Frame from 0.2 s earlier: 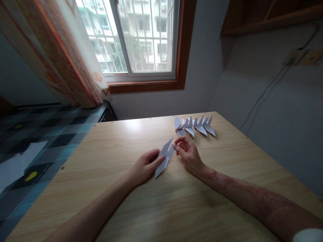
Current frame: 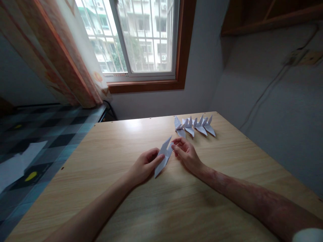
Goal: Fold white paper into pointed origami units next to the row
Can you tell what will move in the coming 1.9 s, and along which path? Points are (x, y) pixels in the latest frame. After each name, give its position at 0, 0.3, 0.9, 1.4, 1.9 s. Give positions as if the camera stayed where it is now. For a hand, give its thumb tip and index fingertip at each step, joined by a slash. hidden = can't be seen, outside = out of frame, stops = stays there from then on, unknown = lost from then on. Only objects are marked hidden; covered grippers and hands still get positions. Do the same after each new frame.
right hand: (172, 145)/(173, 144) (172, 144)/(174, 150) (173, 144)/(175, 150) (173, 143)/(174, 148) (172, 144)/(173, 153)

